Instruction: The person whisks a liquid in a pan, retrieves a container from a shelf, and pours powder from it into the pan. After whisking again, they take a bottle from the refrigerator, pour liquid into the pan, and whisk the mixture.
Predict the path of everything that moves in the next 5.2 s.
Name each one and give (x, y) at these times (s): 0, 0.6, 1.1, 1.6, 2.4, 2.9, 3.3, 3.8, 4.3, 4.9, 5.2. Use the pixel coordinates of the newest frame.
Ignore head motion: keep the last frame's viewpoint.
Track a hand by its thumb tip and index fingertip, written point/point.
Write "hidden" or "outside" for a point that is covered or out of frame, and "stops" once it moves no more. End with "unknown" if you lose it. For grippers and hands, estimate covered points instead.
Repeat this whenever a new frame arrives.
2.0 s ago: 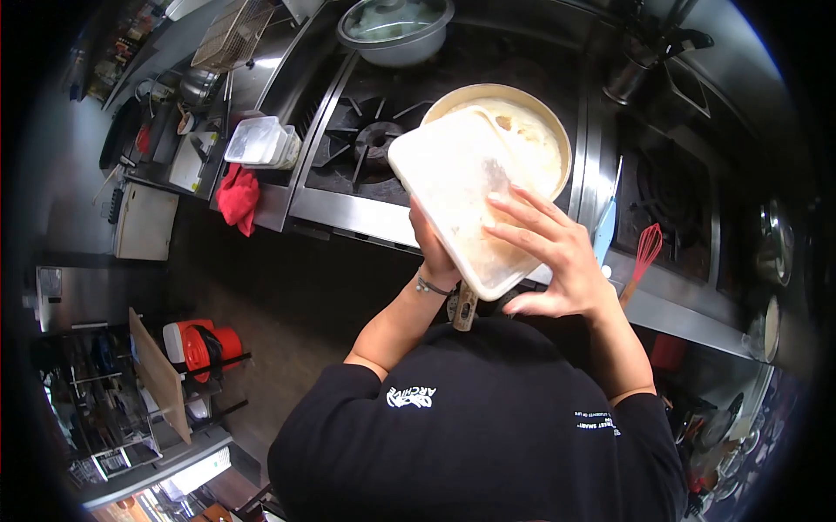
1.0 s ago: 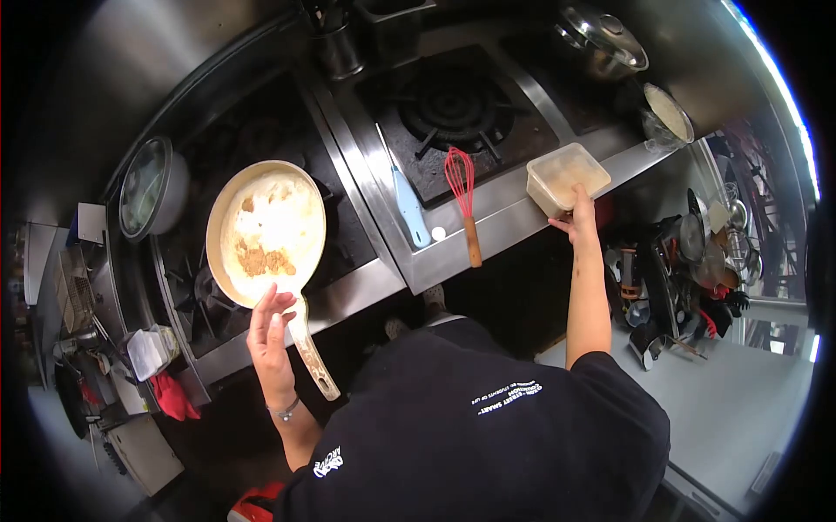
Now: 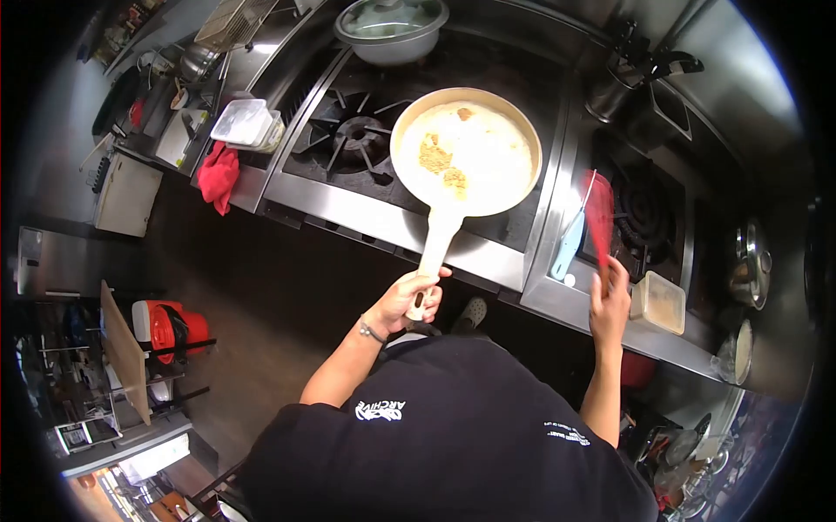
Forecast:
red whisk with wooden handle: (601, 239) (494, 185) (498, 185) (501, 185) (509, 159) (463, 152) (492, 156) (462, 177) (504, 174) (527, 168) (520, 145)
left hand: (432, 271)/(450, 270) (351, 336)/(350, 334) (349, 323)/(350, 318) (348, 321)/(352, 324) (357, 304)/(365, 309) (353, 314)/(361, 315) (355, 314)/(364, 314) (355, 311)/(363, 310) (359, 318)/(364, 316) (362, 307)/(365, 304) (359, 312)/(362, 308)
right hand: (595, 274)/(606, 257) (498, 181)/(503, 175) (500, 184)/(506, 173) (512, 186)/(518, 177) (518, 158)/(520, 150) (482, 150)/(481, 141) (500, 163)/(498, 153) (470, 174)/(469, 164) (519, 176)/(521, 165) (536, 167)/(538, 160) (526, 148)/(527, 141)

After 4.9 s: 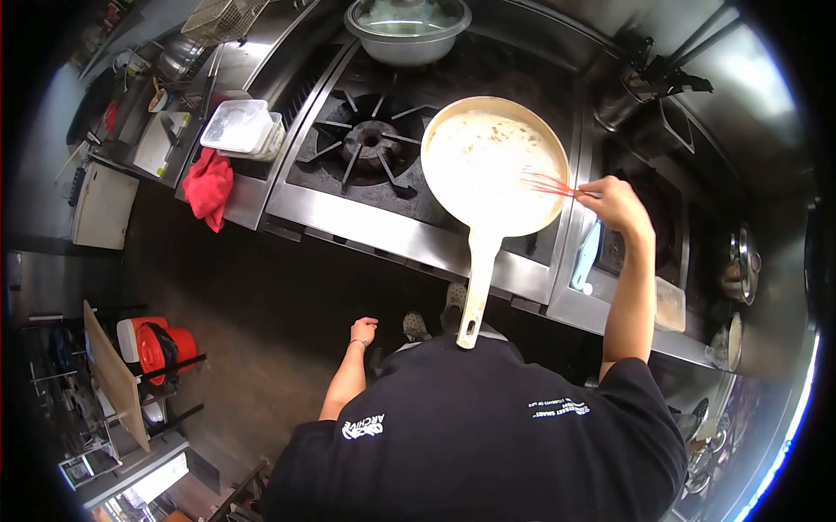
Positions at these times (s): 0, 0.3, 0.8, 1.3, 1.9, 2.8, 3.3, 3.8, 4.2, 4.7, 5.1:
red whisk with wooden handle: (567, 191) (559, 166) (522, 168) (515, 187) (565, 219) (532, 200) (508, 201) (495, 204) (540, 161) (540, 141) (487, 148)
left hand: (373, 321)/(376, 318) (371, 326)/(373, 322) (369, 329)/(373, 325) (369, 331)/(371, 327) (364, 323)/(369, 320) outside outside outside/(598, 511) (431, 304)/(433, 299) (373, 340)/(372, 338) (361, 334)/(362, 332)
right hand: (578, 191)/(576, 182) (567, 170)/(565, 162) (533, 162)/(529, 153) (534, 191)/(530, 177) (584, 211)/(586, 206) (550, 210)/(551, 204) (530, 205)/(531, 199) (508, 198)/(512, 198) (555, 175)/(557, 167) (547, 150)/(548, 143) (503, 147)/(502, 140)

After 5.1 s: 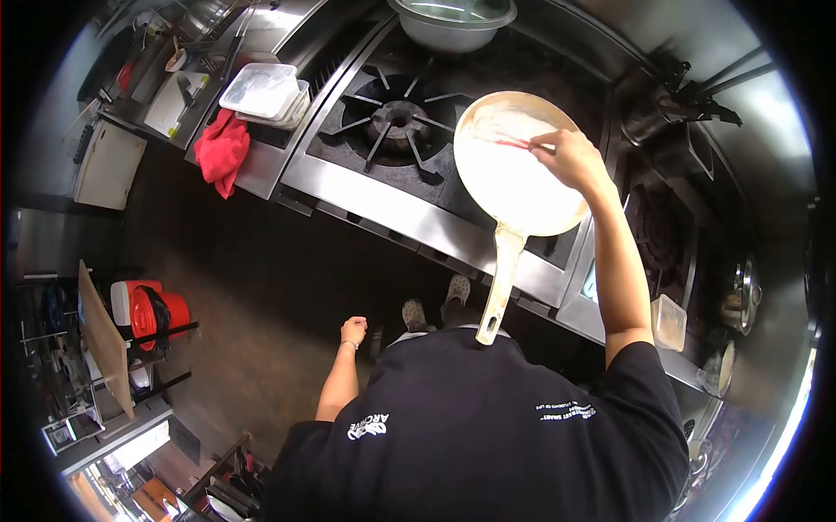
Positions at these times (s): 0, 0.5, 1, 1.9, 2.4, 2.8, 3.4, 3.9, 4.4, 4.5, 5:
red whisk with wooden handle: (525, 145) (547, 139) (575, 228) (568, 172) (529, 163) (559, 129) (574, 222) (557, 220) stops
left hand: (364, 317)/(365, 315) (368, 314)/(368, 313) (366, 313)/(367, 312) (364, 317)/(367, 314) (365, 311)/(367, 309) (366, 314)/(367, 314) (363, 314)/(365, 315) (359, 316)/(361, 317) (346, 319)/(348, 319) (348, 320)/(349, 321) (362, 342)/(363, 340)
right hand: (542, 147)/(540, 139) (560, 149)/(559, 144) (586, 225)/(588, 220) (578, 170)/(579, 170) (545, 163)/(543, 158) (575, 139)/(576, 135) (584, 222)/(585, 215) (562, 252)/(580, 233) (631, 314)/(641, 307) (631, 352)/(636, 349) (509, 500)/(517, 500)

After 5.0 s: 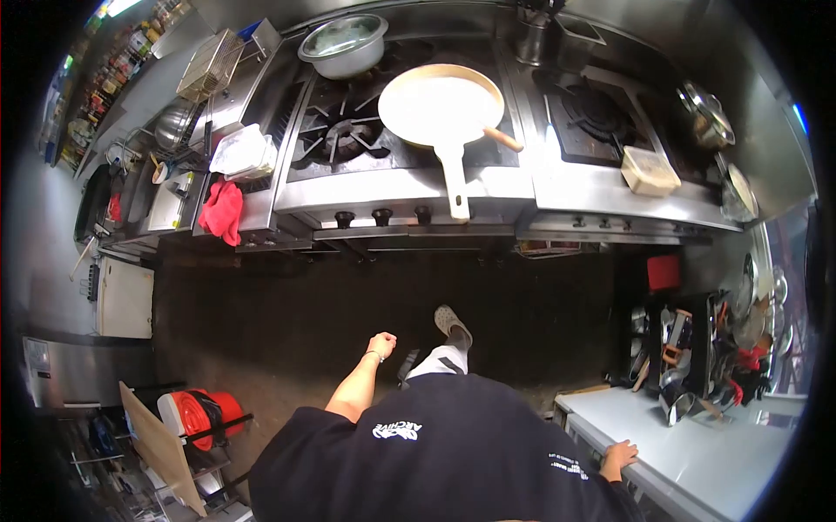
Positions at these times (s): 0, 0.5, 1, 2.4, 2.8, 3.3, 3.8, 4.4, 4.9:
white jar with green and yellow label: hidden hidden hidden hidden hidden hidden (567, 474) (497, 478) (418, 501)
green jar lid: hidden hidden hidden hidden hidden hidden (558, 485) (505, 472) (438, 479)
glass refrigerator door: (640, 493) outside (581, 521) outside stops
left hand: (394, 336)/(395, 335) (411, 382)/(412, 378) (354, 420)/(356, 416) (462, 422)/(461, 418) (467, 432)/(465, 427) (468, 430)/(465, 426) (506, 463)/(523, 453) (473, 479)/(506, 458) (411, 499)/(434, 473)
right hand: (617, 441)/(626, 438) (619, 446)/(623, 447) (586, 451)/(584, 454) (529, 479)/(532, 481) (598, 457)/(603, 458) (596, 462)/(599, 464) (564, 481)/(570, 490) (504, 491)/(530, 481) outside/(441, 504)

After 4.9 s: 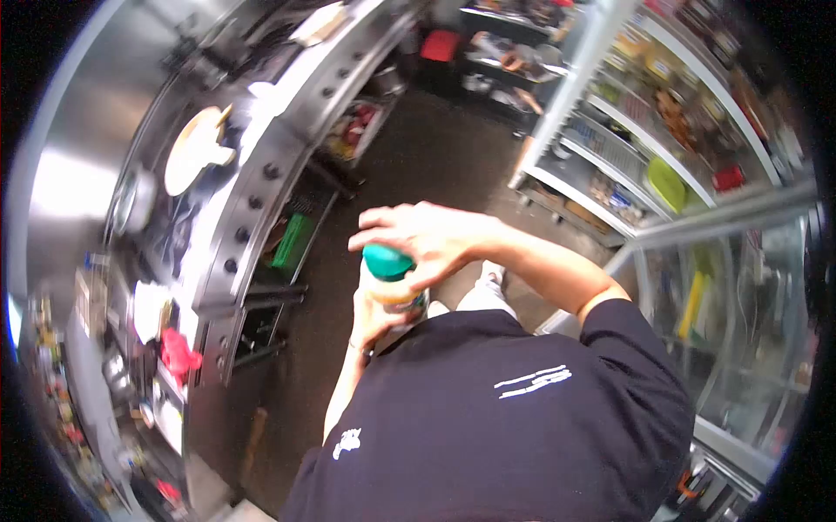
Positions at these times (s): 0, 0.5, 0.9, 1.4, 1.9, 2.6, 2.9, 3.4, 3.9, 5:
white jar with green and yellow label: (395, 287) (304, 311) (278, 284) (235, 198) (228, 202) (208, 194) (212, 203) (217, 198) (216, 204) (218, 205)
green jar lid: (388, 258) (313, 285) (282, 265) (219, 121) (282, 90) stops
left hand: (416, 308)/(395, 267) (345, 321)/(291, 283) (311, 305)/(276, 253) (233, 228)/(238, 190) (251, 201)/(237, 196) (232, 190)/(211, 190) (235, 198)/(209, 208) (241, 193)/(216, 202) (239, 198)/(212, 208) (240, 199)/(214, 210)
right hand: (400, 284)/(364, 241) (312, 320)/(276, 275) (301, 255)/(258, 274) (227, 117)/(200, 122) (279, 97)/(277, 83) (287, 89)/(291, 84) (272, 167)/(282, 160) (278, 174)/(282, 174) stops

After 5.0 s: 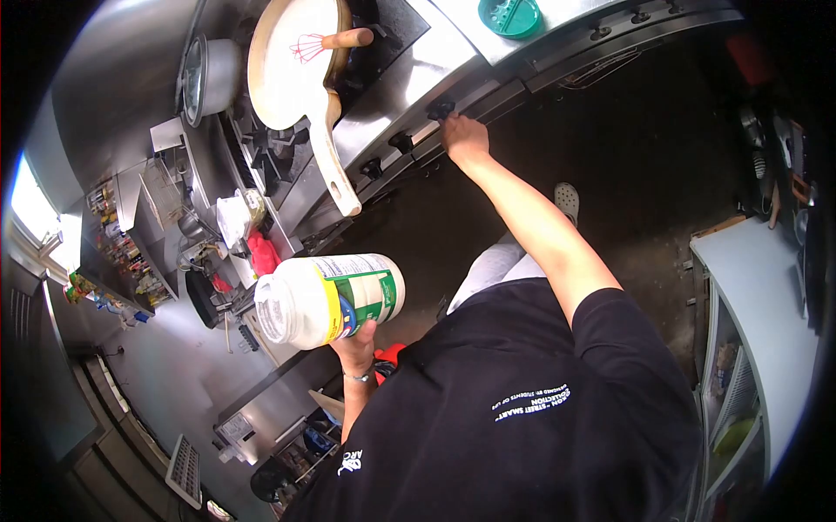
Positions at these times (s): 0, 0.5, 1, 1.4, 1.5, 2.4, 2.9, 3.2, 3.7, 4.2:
white jar with green and yellow label: (332, 299) (330, 298) (330, 299) (330, 301) (329, 301) (263, 225) (208, 149) (209, 119) (211, 109) (214, 111)
black stove knob: (440, 110) (440, 109) (441, 108) (443, 107) (443, 108) (374, 137) hidden hidden hidden hidden
right hand: (447, 120)/(453, 123) (441, 117)/(454, 124) (442, 116)/(454, 122) (443, 115)/(457, 123) (443, 116)/(457, 123) (553, 221)/(560, 219) (622, 215)/(621, 218) (616, 212)/(615, 215) (622, 217)/(621, 220) (624, 185)/(625, 184)

